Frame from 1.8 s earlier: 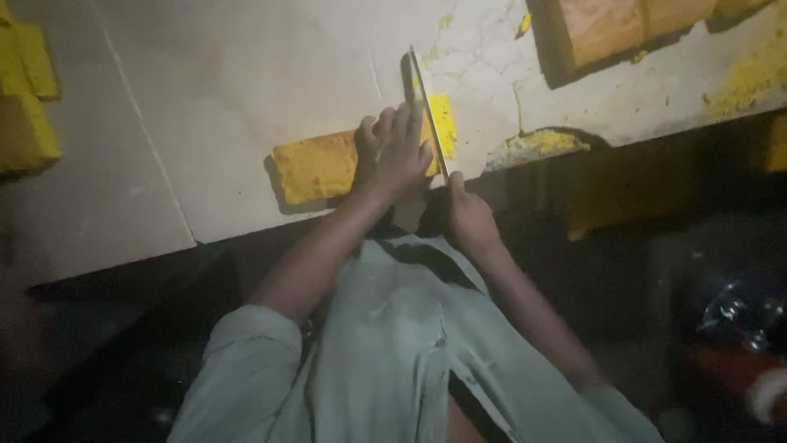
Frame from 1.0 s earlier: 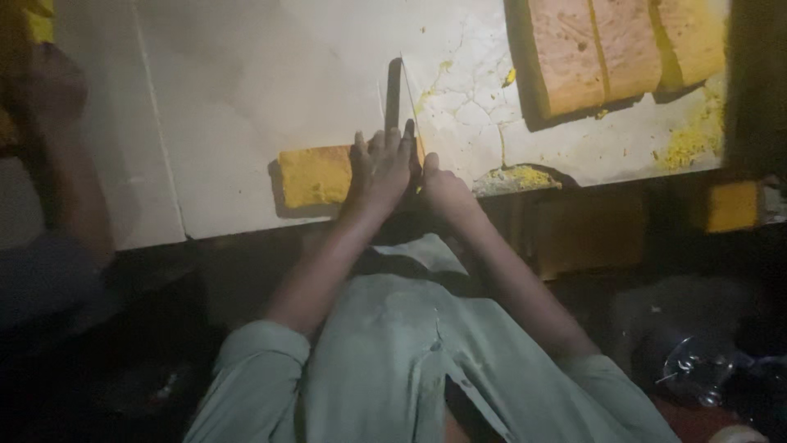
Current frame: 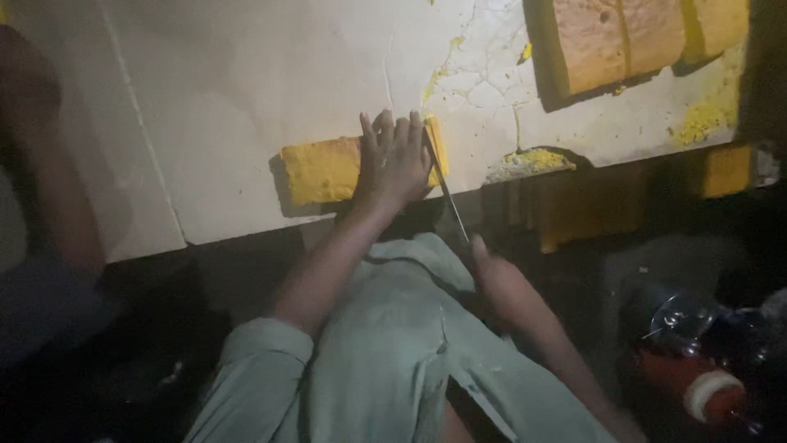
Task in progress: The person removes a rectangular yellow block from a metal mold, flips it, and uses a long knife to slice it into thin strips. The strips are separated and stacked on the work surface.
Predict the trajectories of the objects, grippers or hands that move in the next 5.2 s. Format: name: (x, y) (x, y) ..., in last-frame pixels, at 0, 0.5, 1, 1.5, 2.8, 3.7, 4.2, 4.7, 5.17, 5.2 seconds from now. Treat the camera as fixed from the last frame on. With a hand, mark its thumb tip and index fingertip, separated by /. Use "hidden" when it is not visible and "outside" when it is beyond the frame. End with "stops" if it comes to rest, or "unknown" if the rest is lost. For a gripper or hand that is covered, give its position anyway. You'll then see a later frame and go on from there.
long knife: (448, 191) (411, 97) (419, 135) (433, 194) (423, 194) (396, 119) (400, 157) (415, 202) (379, 132) (388, 155)
left hand: (425, 153)/(410, 114) (412, 149)/(406, 107) (417, 146)/(401, 109) (411, 151)/(397, 113) (399, 154)/(386, 116) (390, 147)/(377, 107) (390, 150)/(374, 112) (383, 152)/(367, 114) (375, 152)/(362, 111) (376, 152)/(362, 112)
right hand: (460, 275)/(474, 229) (419, 168)/(430, 168) (429, 210)/(437, 185) (439, 273)/(445, 240) (434, 266)/(432, 233) (412, 186)/(412, 176) (418, 244)/(428, 208) (432, 263)/(441, 229) (402, 191)/(398, 203) (405, 216)/(407, 214)

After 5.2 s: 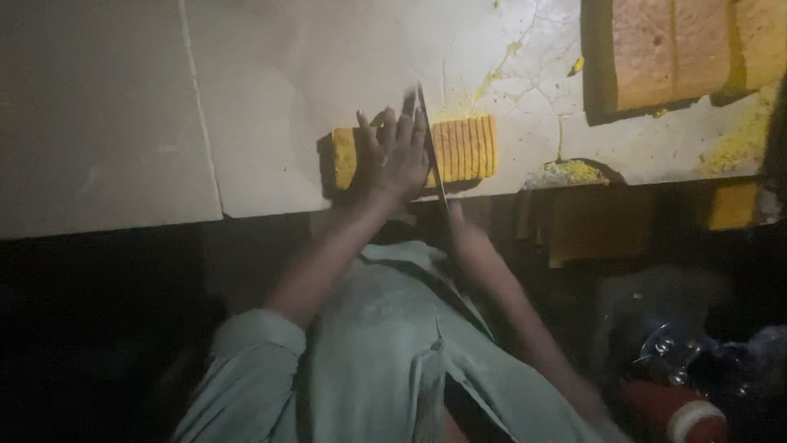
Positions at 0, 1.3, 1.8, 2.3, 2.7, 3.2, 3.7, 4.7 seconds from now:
long knife: (434, 154) (431, 185) (408, 107) (409, 107) (414, 174) (419, 198) (391, 122) (389, 149)
left hand: (423, 149)/(415, 108) (414, 149)/(402, 113) (413, 147)/(398, 105) (398, 149)/(398, 109) (402, 152)/(390, 113) (395, 149)/(386, 112) (393, 144)/(379, 105) (387, 139)/(375, 95)
right hand: (446, 214)/(443, 213) (435, 234)/(439, 222) (414, 189)/(419, 192) (422, 164)/(409, 182) (429, 234)/(428, 232) (431, 227)/(428, 251) (398, 185)/(396, 190) (398, 218)/(410, 214)

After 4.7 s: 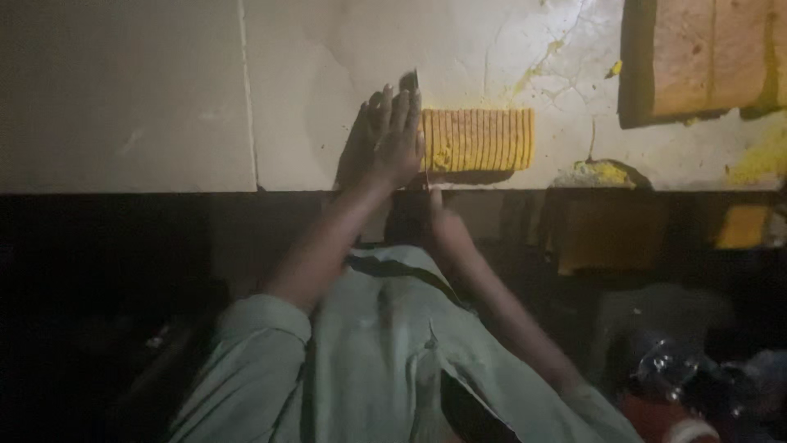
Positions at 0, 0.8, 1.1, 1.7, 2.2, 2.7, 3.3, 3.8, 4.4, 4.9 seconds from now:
long knife: (423, 138) (421, 96) (428, 184) (422, 183) (406, 119) (400, 80) (400, 88) (398, 131) (398, 181) (463, 110)
left hand: (423, 127)/(417, 81) (414, 129)/(409, 87) (409, 135)/(403, 93) (403, 135)/(399, 93) (392, 133)/(390, 89) (391, 131)/(393, 84) (391, 131)/(384, 86) (382, 136)/(374, 90) (380, 140)/(372, 98) (366, 145)/(361, 102)
right hand: (427, 206)/(436, 205) (427, 158)/(424, 169) (421, 235)/(427, 238) (404, 254)/(425, 225) (419, 188)/(406, 190) (415, 144)/(398, 178) (413, 148)/(405, 171) (395, 231)/(407, 194) (380, 258)/(397, 254) (433, 214)/(451, 180)

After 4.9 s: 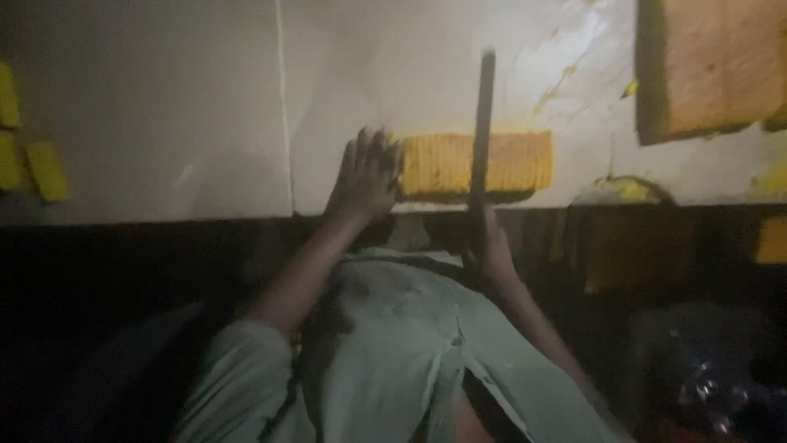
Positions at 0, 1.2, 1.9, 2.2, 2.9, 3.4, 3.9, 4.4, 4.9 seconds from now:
long knife: (483, 135) outside (425, 63) (676, 104) (685, 171) (669, 120) (561, 130) (517, 100) (505, 24)
yellow cake block: (473, 164) (234, 78) (161, 25) stops
yellow cake block with brown crust: (707, 64) (707, 64) (707, 64) (707, 64) (707, 64) (639, 88) (458, 128) (480, 105) (487, 107)
left hand: (391, 171)/(386, 132) (247, 133)/(162, 93) (269, 154)/(223, 127) (462, 217)/(447, 173) (611, 15)/outside (624, 55)/(623, 12) (435, 201)/(412, 168) (474, 112)/(472, 66) (475, 69)/(488, 38)
right hand: (457, 234)/(473, 201) (317, 90)/(324, 75) (481, 111)/(484, 103) (648, 171)/(654, 166) (648, 208)/(648, 213) (643, 164)/(656, 153) (557, 196)/(554, 184) (513, 170)/(521, 160) (494, 95)/(508, 85)

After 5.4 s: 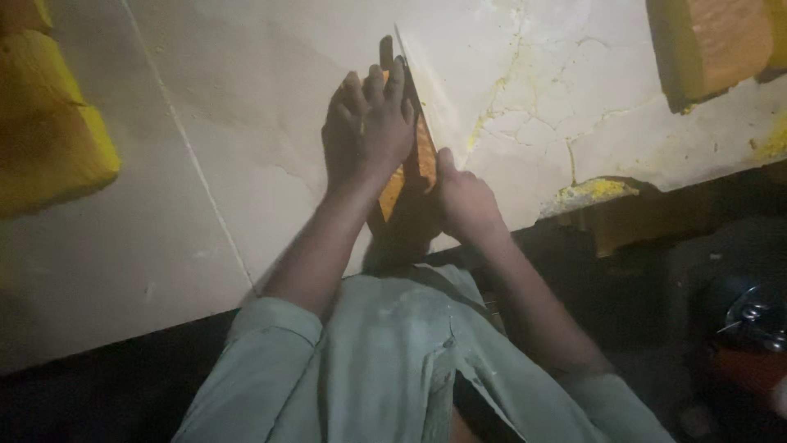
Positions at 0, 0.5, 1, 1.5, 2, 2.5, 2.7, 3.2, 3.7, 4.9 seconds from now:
long knife: (418, 98) (419, 110) (426, 139) (447, 229) (473, 184) (462, 110) (486, 109) (547, 107) (493, 190) (530, 209)
yellow cake block with brown crust: (396, 148) (394, 154) (396, 154) (394, 150) (370, 106) (307, 22) (319, 23) (435, 191) (422, 215) (415, 219)
long yellow cake trimming: hidden hidden (452, 154) (452, 154) (452, 154) (441, 55) hidden hidden hidden hidden
left hand: (406, 105)/(389, 61) (407, 131)/(391, 84) (416, 193)/(412, 158) (422, 191)/(411, 152) (395, 195)/(410, 160) (334, 11)/outside (353, 19)/outside (482, 203)/(480, 133) (481, 221)/(471, 161) (483, 186)/(480, 164)
right hand: (432, 179)/(441, 157) (440, 185)/(444, 166) (430, 220)/(447, 195) (455, 303)/(469, 272) (477, 244)/(491, 231) (524, 133)/(520, 123) (618, 46)/(616, 45) (547, 187)/(552, 170) (509, 268)/(512, 241) (526, 284)/(536, 266)

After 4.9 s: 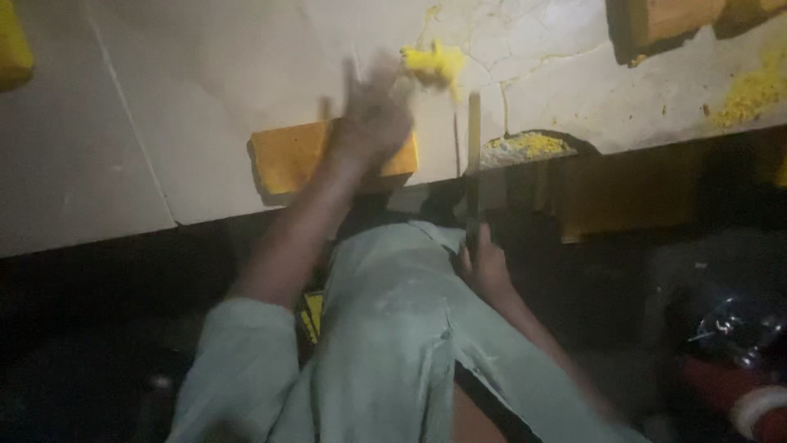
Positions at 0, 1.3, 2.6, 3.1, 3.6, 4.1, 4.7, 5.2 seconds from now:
long knife: (475, 166) (405, 95) (387, 69) (402, 101) (406, 150) (405, 176) (387, 169) (351, 75)
yellow cake block with brown crust: (334, 153) (330, 148) (337, 146) (341, 145) (342, 145) (339, 143) (333, 144) (346, 140)
small yellow cake trimming: (434, 64) (453, 21) stops
left hand: (410, 125)/(409, 100) (399, 131)/(380, 86) (382, 132)/(370, 84) (387, 134)/(373, 92) (382, 132)/(368, 93) (376, 136)/(361, 95) (363, 134)/(347, 92) (362, 127)/(351, 90)
right hand: (462, 246)/(474, 227) (418, 193)/(432, 167) (400, 174)/(418, 151) (406, 185)/(426, 168) (427, 238)/(426, 204) (392, 259)/(425, 234) (383, 220)/(392, 207) (377, 152)/(376, 162)

